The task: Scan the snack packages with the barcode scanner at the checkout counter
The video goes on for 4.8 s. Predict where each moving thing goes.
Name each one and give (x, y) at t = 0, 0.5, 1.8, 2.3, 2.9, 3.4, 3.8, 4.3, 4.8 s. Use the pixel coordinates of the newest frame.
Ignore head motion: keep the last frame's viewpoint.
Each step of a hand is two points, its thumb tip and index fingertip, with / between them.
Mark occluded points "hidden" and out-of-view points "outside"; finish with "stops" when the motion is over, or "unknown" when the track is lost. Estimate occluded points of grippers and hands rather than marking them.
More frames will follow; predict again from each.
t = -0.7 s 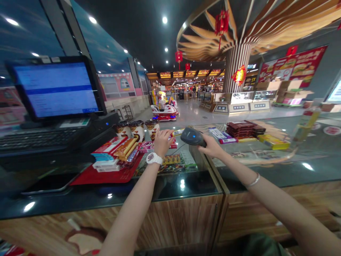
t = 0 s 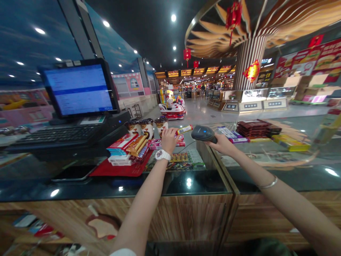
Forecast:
black handheld barcode scanner: (205, 134) (205, 135) (202, 147) (197, 148) stops
yellow candy stick pack: (184, 130) (184, 131) (189, 130) (193, 131) (203, 131) (236, 132) (250, 137) (246, 139) (244, 140)
left hand: (178, 135)/(179, 130) (178, 134)/(179, 130) (183, 135)/(184, 130) (187, 136)/(187, 131) (195, 136)/(195, 131) (226, 138)/(228, 131) (239, 141)/(240, 137) (236, 145)/(237, 141) (235, 145)/(235, 143)
right hand: (205, 142)/(204, 138) (205, 143)/(203, 137) (208, 154)/(202, 146) (202, 155)/(197, 146) (211, 142)/(208, 140) (243, 136)/(238, 130) (256, 139)/(250, 135) (253, 148)/(248, 143) (253, 149)/(247, 144)

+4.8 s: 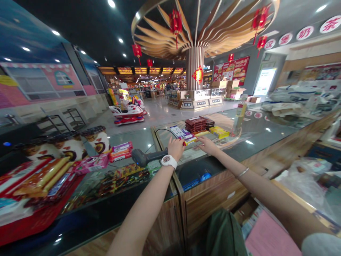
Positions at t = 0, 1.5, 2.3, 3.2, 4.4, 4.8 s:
left hand: (184, 146)/(184, 144) (189, 149)/(185, 140) (158, 154)/(158, 145) (116, 167)/(120, 157) (110, 162)/(114, 154) (111, 157)/(114, 149)
right hand: (199, 146)/(195, 143) (199, 146)/(194, 141) (168, 159)/(163, 146) (129, 163)/(123, 158) (129, 158)/(126, 153) (132, 148)/(127, 143)

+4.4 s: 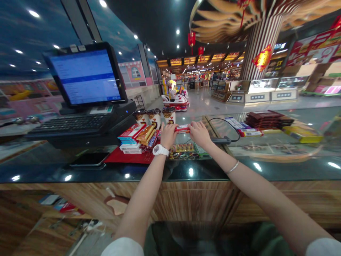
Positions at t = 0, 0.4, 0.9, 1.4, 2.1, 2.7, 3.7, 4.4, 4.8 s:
black handheld barcode scanner: (216, 142) (216, 142) (216, 142) (216, 142) (216, 142) (216, 142) (205, 140) (203, 130) (208, 119)
red candy stick pack: (183, 128) (188, 123) (192, 124) (193, 125) (192, 126) (190, 124) (190, 125) (194, 118) (188, 121)
left hand: (177, 132)/(180, 127) (181, 127)/(183, 122) (185, 128)/(186, 122) (186, 129)/(187, 124) (185, 130)/(186, 125) (184, 129)/(184, 124) (183, 129)/(184, 125) (187, 123)/(188, 118) (188, 124)/(188, 119)
right hand: (191, 132)/(188, 128) (196, 124)/(192, 120) (201, 126)/(197, 121) (202, 127)/(198, 123) (202, 128)/(198, 124) (209, 138)/(205, 122) (210, 146)/(206, 135) (211, 137)/(205, 127) (209, 129)/(208, 122)

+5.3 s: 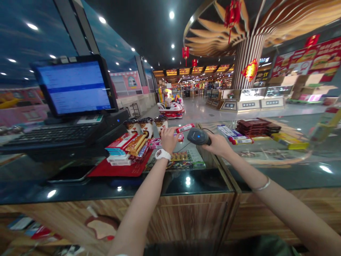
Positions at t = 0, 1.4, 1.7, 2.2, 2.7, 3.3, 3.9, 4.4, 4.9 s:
black handheld barcode scanner: (199, 137) (198, 136) (194, 142) (191, 150) (190, 149) stops
red candy stick pack: (185, 128) (185, 128) (186, 128) (187, 128) (188, 128) (200, 128) (239, 130) (246, 136) (246, 143)
left hand: (179, 133)/(179, 129) (179, 133)/(179, 129) (179, 132)/(179, 129) (180, 133)/(180, 129) (182, 133)/(182, 128) (193, 133)/(193, 128) (231, 135)/(229, 128) (236, 139)/(236, 134) (236, 147)/(236, 140)
right hand: (203, 145)/(202, 139) (203, 145)/(201, 136) (200, 150)/(196, 142) (196, 158)/(192, 148) (194, 157)/(191, 146) (211, 134)/(207, 124) (249, 134)/(244, 127) (254, 148)/(248, 138) (250, 152)/(246, 141)

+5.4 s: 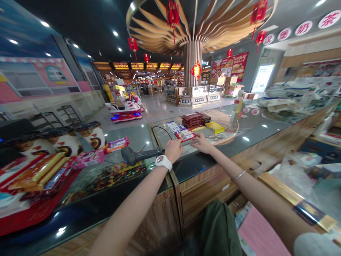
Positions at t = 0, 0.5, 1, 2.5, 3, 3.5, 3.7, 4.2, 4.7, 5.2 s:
orange and purple candy stick pack: (117, 145) (117, 145) (117, 145) (117, 145) (117, 145) (122, 147) (122, 148) (118, 154) (114, 155) (113, 146)
left hand: (181, 146)/(182, 140) (181, 147)/(183, 142) (181, 146)/(182, 143) (130, 147)/(130, 139) (120, 150)/(121, 141) (127, 154)/(121, 142) (127, 153)/(124, 145) (120, 162)/(123, 152) (118, 164)/(117, 160) (117, 151)/(117, 144)
right hand: (191, 145)/(190, 141) (192, 144)/(190, 139) (191, 145)/(189, 138) (150, 150)/(143, 137) (132, 149)/(124, 135) (131, 158)/(123, 143) (129, 159)/(121, 146) (134, 157)/(125, 152) (134, 156)/(128, 157) (130, 146)/(126, 140)

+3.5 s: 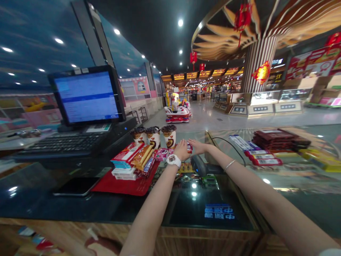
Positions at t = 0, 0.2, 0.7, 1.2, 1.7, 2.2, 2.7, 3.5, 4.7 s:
orange and purple candy stick pack: (189, 147) (189, 148) (189, 154) (187, 154) (193, 147) (214, 141) (209, 145) (206, 145) (199, 141)
left hand: (189, 154)/(186, 141) (190, 153)/(187, 144) (186, 160)/(188, 151) (184, 161)/(184, 157) (188, 150)/(189, 144) (201, 143)/(203, 135) (198, 146)/(202, 137) (194, 145)/(196, 140) (190, 143)/(191, 139)
right hand: (191, 158)/(186, 142) (190, 159)/(184, 144) (196, 159)/(188, 151) (196, 158)/(191, 157) (198, 148)/(195, 142) (215, 141)/(213, 135) (212, 146)/(207, 141) (211, 153)/(208, 138) (213, 171)/(206, 162)

